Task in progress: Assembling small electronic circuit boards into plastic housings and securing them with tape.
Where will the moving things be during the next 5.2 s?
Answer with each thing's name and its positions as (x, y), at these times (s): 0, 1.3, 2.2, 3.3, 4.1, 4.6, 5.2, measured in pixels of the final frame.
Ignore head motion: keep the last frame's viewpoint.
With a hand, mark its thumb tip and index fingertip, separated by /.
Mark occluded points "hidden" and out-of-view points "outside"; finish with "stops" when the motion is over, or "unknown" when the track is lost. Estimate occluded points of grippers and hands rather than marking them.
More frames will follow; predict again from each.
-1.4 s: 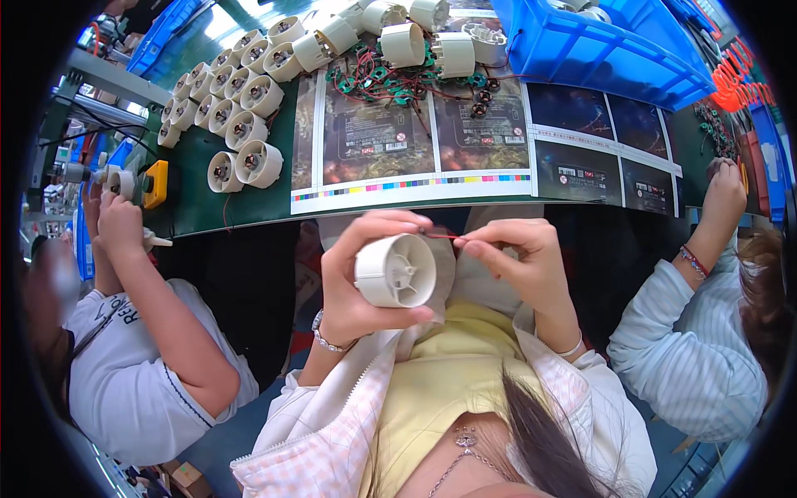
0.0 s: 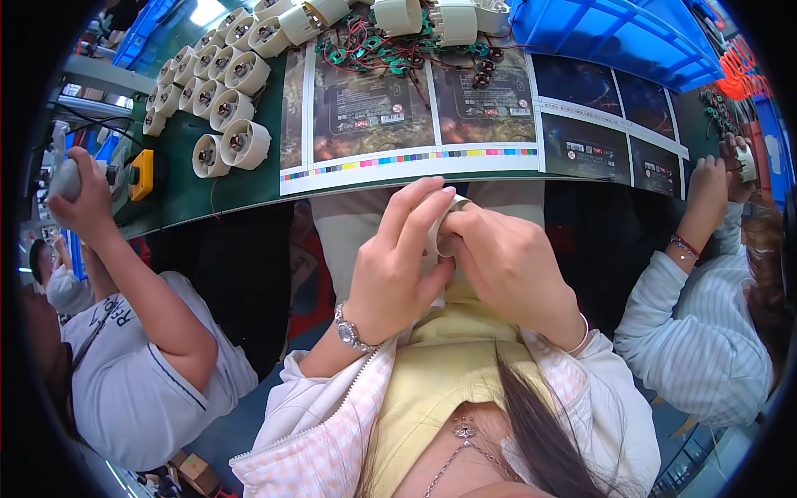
white round plastic housing: (446, 227) (453, 249) (468, 172) (235, 160) stops
white round plastic housing: (396, 14) (396, 14) (396, 14) (396, 14) (400, 66) (443, 186) (450, 197)
green circuit board with wires: (458, 243) hidden hidden (228, 159) stops
green circuit board with wires: hidden hidden hidden (558, 137) (578, 161) (577, 247) (553, 238)
left hand: (454, 254)/(458, 193) (506, 283)/(447, 212) (460, 227)/(479, 186) (338, 118)/(321, 70) (419, 92)/(402, 43) (459, 219)/(433, 147) (454, 232)/(462, 149)
right hand: (454, 248)/(443, 231) (462, 254)/(453, 218) (477, 205)/(478, 182) (554, 133)/(556, 121) (570, 150)/(562, 140) (519, 217)/(527, 204) (503, 217)/(503, 204)

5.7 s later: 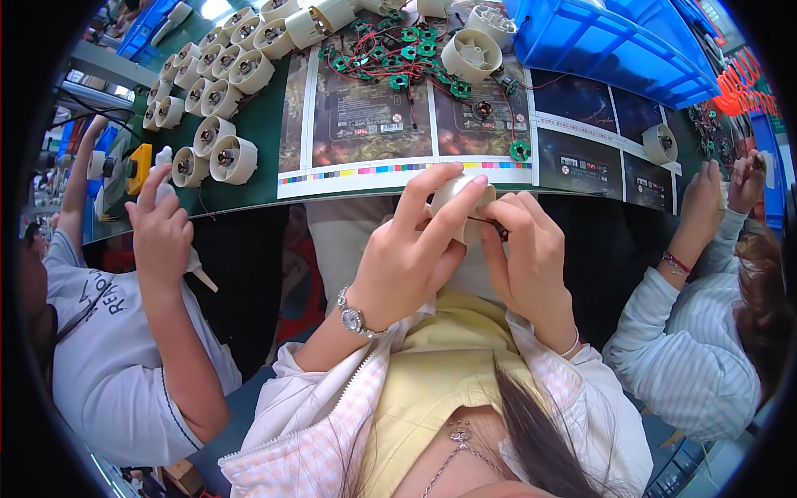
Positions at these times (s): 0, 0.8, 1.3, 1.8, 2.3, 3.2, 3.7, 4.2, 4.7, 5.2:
white round plastic housing: (462, 207) (478, 255) (509, 256) (504, 195) (351, 157) (458, 226) (282, 164) (235, 144) stops
white round plastic housing: (471, 55) (471, 55) (471, 55) (471, 55) (471, 55) (471, 55) (471, 55) (471, 55) (484, 56) (429, 195)
green circuit board with wires: (501, 230) hidden hidden hidden (351, 159) (460, 230) (277, 164) (251, 153) (229, 143) (229, 143)
green circuit board with wires: hidden hidden hidden hidden hidden hidden hidden (566, 148) (585, 151) (564, 228)
left hand: (451, 236)/(481, 184) (469, 282)/(484, 222) (530, 260)/(524, 214) (509, 266)/(503, 201) (361, 176)/(344, 143) (467, 285)/(476, 220) (305, 178)/(275, 153) (328, 129)/(288, 82) (478, 87)/(485, 44) (454, 226)/(446, 159)
right hand: (474, 231)/(475, 214) (490, 278)/(490, 247) (497, 261)/(502, 226) (515, 216)/(522, 197) (620, 139)/(633, 115) (439, 251)/(459, 198) (489, 174)/(514, 126) (550, 152)/(555, 143) (585, 133)/(574, 123) (516, 227)/(519, 227)

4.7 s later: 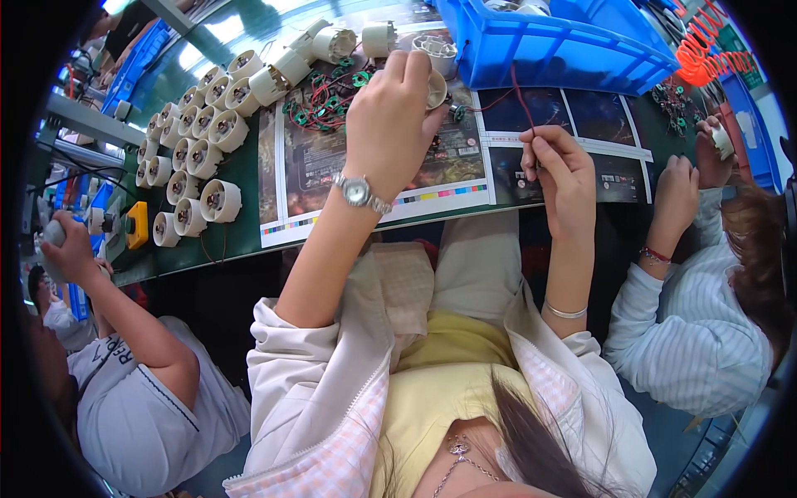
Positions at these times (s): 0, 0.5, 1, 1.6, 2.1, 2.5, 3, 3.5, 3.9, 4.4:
white round plastic housing: (430, 90) (390, 229) (383, 250) (401, 242) (401, 236) (409, 240) (413, 252) (455, 290) (473, 281) (461, 198)
green circuit board with wires: (538, 159) (522, 237) (490, 247) (485, 254) (470, 264) (447, 249) (436, 248) hidden hidden hidden
left hand: (430, 120)/(429, 78) (420, 254)/(397, 194) (421, 266)/(368, 217) (421, 254)/(385, 222) (405, 241)/(388, 224) (411, 261)/(405, 227) (416, 280)/(414, 235) (476, 297)/(458, 256) (478, 290)/(481, 255) (471, 281)/(465, 224)
right hand: (535, 141)/(523, 135) (476, 245)/(479, 244) (446, 265)/(456, 269) (440, 249)/(447, 252) (425, 267)/(435, 266) (427, 253)/(428, 247) (437, 260)/(428, 241) (436, 280)/(439, 264) (451, 267)/(452, 250) (481, 225)/(472, 208)

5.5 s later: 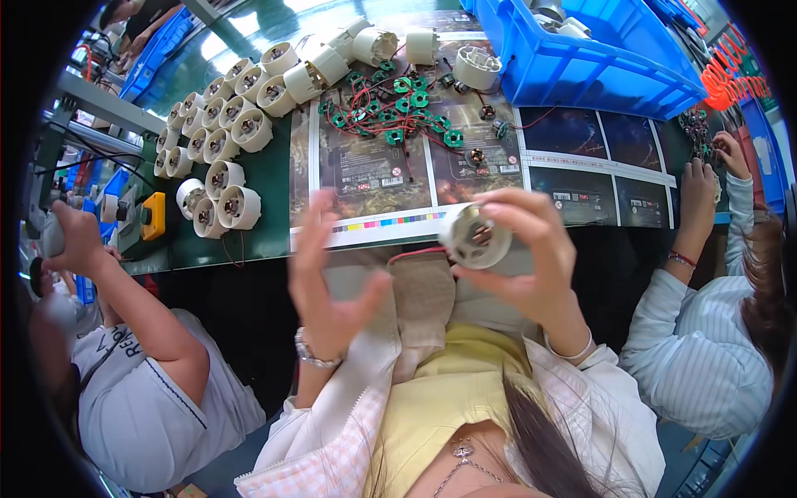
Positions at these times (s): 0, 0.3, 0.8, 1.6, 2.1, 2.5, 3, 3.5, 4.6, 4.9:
white round plastic housing: (476, 234) (396, 269) (252, 201) hidden hidden hidden (249, 201) stops
white round plastic housing: (349, 40) (349, 40) (349, 40) (360, 40) (361, 27) (368, 21) (379, 36) (433, 118) (332, 198) (361, 234)
white round plastic housing: (327, 66) (327, 66) (327, 66) hidden hidden hidden (386, 69) (399, 150) (284, 193) (284, 193)
green circuit board with wires: (479, 234) (399, 266) (245, 201) hidden hidden hidden hidden (245, 201) stops
green circuit board with wires: hidden hidden hidden (508, 170) (527, 170) (533, 162) (536, 167) (539, 172) (542, 173) (518, 232)
left hand: (391, 268)/(339, 207) (424, 301)/(407, 243) (289, 216)/(268, 188) (367, 26)/(355, 9) (374, 27)/(362, 11) (376, 41)/(360, 17) (387, 46)/(368, 23) (435, 141)/(411, 94) (363, 207)/(304, 174) (384, 249)/(335, 200)
right hand: (462, 261)/(478, 210) (435, 284)/(428, 256) (478, 188)/(474, 170) (513, 165)/(509, 160) (528, 167)/(521, 159) (540, 160)/(528, 144) (546, 155)/(532, 150) (540, 160)/(533, 163) (514, 169)/(510, 164) (480, 233)/(478, 225)

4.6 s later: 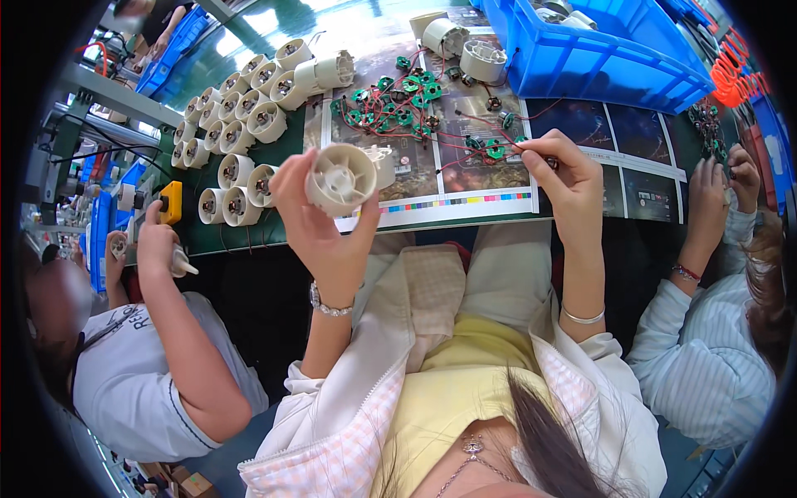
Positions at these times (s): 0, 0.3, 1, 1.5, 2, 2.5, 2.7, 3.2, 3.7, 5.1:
white round plastic housing: (341, 178) (372, 213) (387, 222) (419, 238) (432, 247) (447, 274) (463, 298) (466, 270) (453, 265) (400, 241)
green circuit board with wires: (550, 163) (520, 218) (467, 279) (463, 246) (463, 244) hidden hidden hidden hidden (400, 239)
left hand: (374, 193)/(317, 158) (394, 235)/(347, 183) (400, 241)/(375, 190) (427, 272)/(417, 221) (430, 280)/(429, 234) (439, 292)/(440, 262) (441, 310)/(452, 282) (483, 269)/(454, 242) (466, 257)/(433, 223) (415, 268)/(395, 214)
right hand: (522, 158)/(518, 153) (486, 218)/(485, 210) (445, 265)/(437, 260) (444, 256)/(435, 240) (462, 257)/(455, 235) (464, 298)/(464, 269) (482, 320)/(480, 294) (459, 281)/(459, 290) (445, 257)/(426, 250) (489, 262)/(482, 228)

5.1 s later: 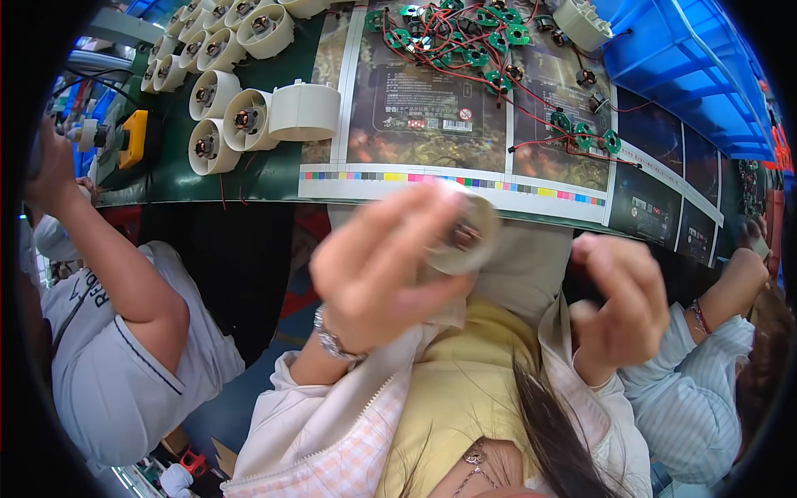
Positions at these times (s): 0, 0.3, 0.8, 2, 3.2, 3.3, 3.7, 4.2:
white round plastic housing: (458, 232) (251, 170) (204, 141) stops
white round plastic housing: (304, 112) (304, 112) (304, 112) (458, 209) (490, 242) (490, 243) (476, 256) (490, 261)
green circuit board with wires: (464, 233) (242, 170) (194, 142) stops
green circuit board with wires: (611, 142) (611, 142) (616, 135) (590, 244) (536, 284) (537, 287) (545, 298) hidden
left hand: (452, 255)/(460, 192) (275, 176)/(225, 150) (229, 158)/(178, 136) (456, 236)/(468, 158) (471, 268)/(501, 203) (467, 265)/(504, 205) (471, 279)/(510, 223) (469, 287)/(513, 228)
right hand: (566, 284)/(582, 249) (602, 188)/(599, 160) (606, 169)/(608, 152) (526, 233)/(526, 216) (503, 276)/(499, 262) (503, 277)/(499, 263) (514, 289)/(507, 272) (498, 279)/(502, 264)

